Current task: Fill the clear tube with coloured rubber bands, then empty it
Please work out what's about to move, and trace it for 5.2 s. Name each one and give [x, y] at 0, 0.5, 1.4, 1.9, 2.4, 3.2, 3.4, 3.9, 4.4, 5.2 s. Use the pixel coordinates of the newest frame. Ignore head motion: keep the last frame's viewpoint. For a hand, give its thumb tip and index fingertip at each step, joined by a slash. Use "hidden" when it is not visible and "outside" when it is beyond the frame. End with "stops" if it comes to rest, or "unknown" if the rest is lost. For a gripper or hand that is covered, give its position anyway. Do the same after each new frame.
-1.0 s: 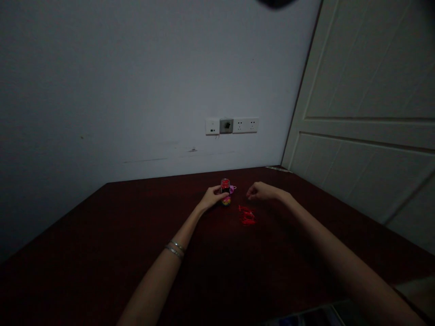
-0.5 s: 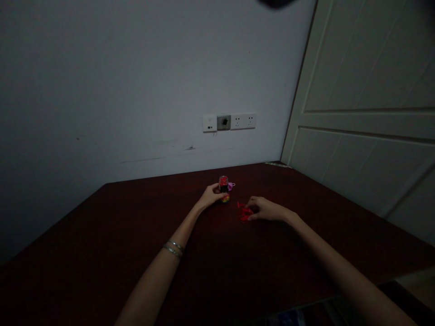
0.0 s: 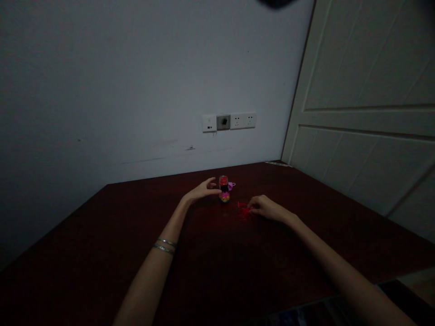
bunch of red rubber bands: [247, 209] [244, 199] [223, 179] [223, 177] [223, 180] hidden hidden hidden hidden hidden
left hand: [220, 192]/[219, 179] [219, 171]/[216, 174] [229, 190]/[221, 175] [229, 190]/[227, 183] [229, 191]/[228, 183] [229, 191]/[228, 183] [229, 191]/[228, 183] [229, 193]/[228, 182] [223, 184]/[215, 167] [246, 210]/[247, 210]
right hand: [250, 211]/[247, 211] [245, 199]/[244, 199] [223, 175]/[221, 176] [224, 177]/[222, 179] [225, 176]/[221, 180] [231, 175]/[227, 176] [227, 175]/[227, 179] [225, 172]/[226, 177] [235, 174]/[233, 177] [252, 191]/[249, 192]

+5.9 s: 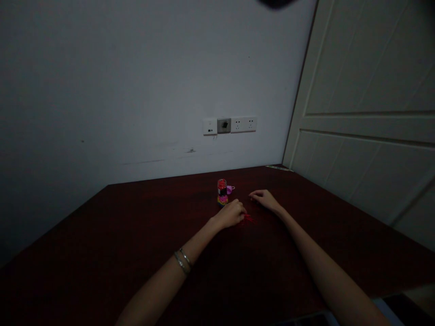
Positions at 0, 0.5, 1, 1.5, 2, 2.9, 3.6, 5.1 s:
bunch of red rubber bands: [246, 215] [233, 179] [223, 179] [222, 183] [221, 185] hidden hidden hidden
left hand: [243, 215]/[246, 218] [230, 180]/[235, 179] [219, 181]/[225, 183] [220, 183]/[223, 186] [221, 184]/[222, 187] [208, 170]/[210, 175] [200, 189]/[202, 194] [226, 194]/[219, 176]
right hand: [251, 196]/[249, 197] [251, 197]/[248, 198] [245, 195]/[241, 194] [223, 202]/[223, 186] [221, 201]/[220, 193] [222, 203]/[221, 191] [240, 219]/[235, 209] [240, 211]/[237, 212]

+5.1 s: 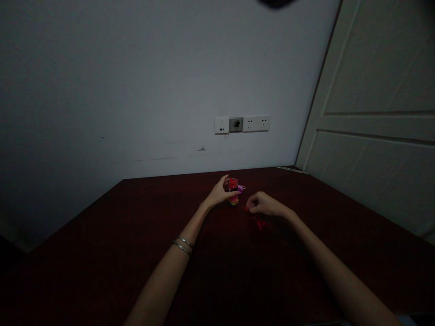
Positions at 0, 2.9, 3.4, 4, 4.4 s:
left hand: [238, 193]/[230, 174] [239, 201]/[238, 189] [222, 179]/[221, 176] [253, 224]/[253, 213] [249, 215]/[252, 218]

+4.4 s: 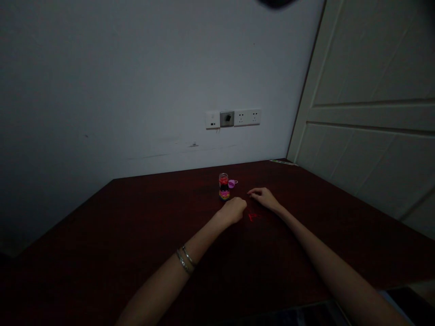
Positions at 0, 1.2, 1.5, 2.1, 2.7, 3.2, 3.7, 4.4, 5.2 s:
bunch of red rubber bands: [245, 211] [225, 175] [223, 177] hidden hidden hidden hidden hidden hidden
bunch of red rubber bands: [251, 216] [251, 216] [251, 216] [251, 216] [252, 214] [249, 213] [240, 189] [222, 175] hidden
left hand: [239, 209]/[243, 211] [223, 174]/[228, 173] [222, 174]/[226, 176] [208, 173]/[211, 171] [208, 185]/[210, 184] [207, 188]/[211, 186] [220, 189]/[222, 176] [230, 192]/[230, 184] [230, 192]/[230, 185]
right hand: [252, 195]/[247, 195] [252, 195]/[247, 195] [252, 195]/[247, 195] [249, 199]/[248, 199] [251, 219]/[251, 216] [253, 216]/[250, 220] [244, 191]/[240, 193] [225, 174]/[222, 176] [226, 170]/[222, 173]

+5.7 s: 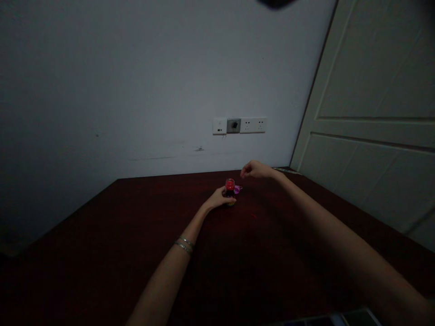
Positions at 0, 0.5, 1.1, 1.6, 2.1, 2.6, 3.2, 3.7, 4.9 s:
left hand: [236, 201]/[236, 190] [218, 196]/[218, 188] [211, 193]/[212, 189] stops
right hand: [245, 177]/[241, 178] [251, 198]/[253, 197] [248, 182]/[248, 184] [234, 180]/[233, 181] [250, 197]/[248, 198] [258, 215]/[250, 213] [234, 178]/[232, 175] [232, 179]/[232, 178] [238, 183]/[231, 180]

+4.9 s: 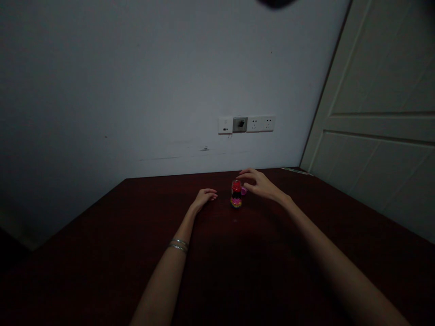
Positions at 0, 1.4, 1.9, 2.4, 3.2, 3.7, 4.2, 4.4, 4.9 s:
purple cap with loop: [244, 191] [244, 191] [244, 191] [244, 191] [236, 179] [233, 184] [232, 180] stops
left hand: [213, 195]/[217, 193] [214, 195]/[217, 193] [239, 200]/[236, 181] [242, 200]/[240, 188] [236, 198]/[238, 188] [233, 202]/[237, 195] [233, 199]/[236, 193] [233, 196]/[235, 190] [231, 197]/[234, 189]
right hand: [244, 185]/[236, 181] [250, 180]/[242, 177] [250, 198]/[241, 186] [245, 195]/[241, 189] [238, 184]/[234, 177] [237, 189]/[227, 182] [227, 182]/[227, 176] [226, 183]/[221, 176] [231, 184]/[224, 176]

